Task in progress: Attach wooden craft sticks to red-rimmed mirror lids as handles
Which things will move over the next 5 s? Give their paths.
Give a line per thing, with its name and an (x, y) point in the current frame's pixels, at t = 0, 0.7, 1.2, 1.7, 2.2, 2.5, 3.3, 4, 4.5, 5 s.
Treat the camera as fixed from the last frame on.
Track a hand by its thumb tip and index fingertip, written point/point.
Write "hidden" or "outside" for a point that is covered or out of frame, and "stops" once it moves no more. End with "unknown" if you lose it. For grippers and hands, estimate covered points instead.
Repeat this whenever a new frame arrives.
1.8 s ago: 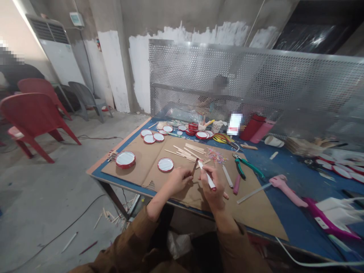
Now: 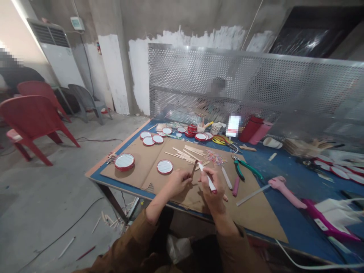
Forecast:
right hand: (213, 175)/(212, 172) (217, 171)/(216, 167) (216, 170)/(216, 167) (219, 173)/(219, 169) (220, 173)/(219, 170) (219, 172)/(218, 169) (220, 172)/(219, 169) (218, 174)/(218, 171) (212, 178)/(212, 172) (213, 178)/(212, 176)

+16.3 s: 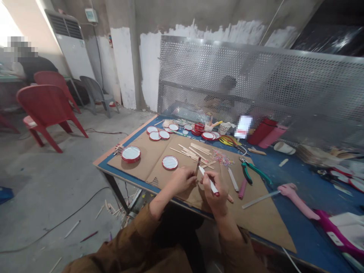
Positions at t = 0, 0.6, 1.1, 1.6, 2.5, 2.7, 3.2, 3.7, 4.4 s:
red-tinted wooden craft stick: (198, 166) (197, 166) (198, 166) (197, 166) (197, 166) (192, 157) (193, 156) (194, 158) (206, 165)
white marker with red end: (209, 181) (208, 181) (208, 181) (209, 181) (215, 177) (211, 172) (237, 175) stops
left hand: (205, 177)/(203, 182) (205, 178)/(203, 182) (205, 178)/(204, 182) (205, 177)/(203, 182) (205, 176)/(204, 181) (202, 170)/(202, 174) (201, 170)/(202, 172) (202, 170)/(202, 174) (203, 180)/(204, 183)
right hand: (215, 177)/(213, 175) (215, 177)/(213, 175) (215, 177)/(213, 176) (215, 177)/(214, 176) (223, 175)/(222, 173) (219, 173)/(217, 169) (268, 176)/(254, 165) (204, 170)/(202, 170) (213, 171)/(215, 178)

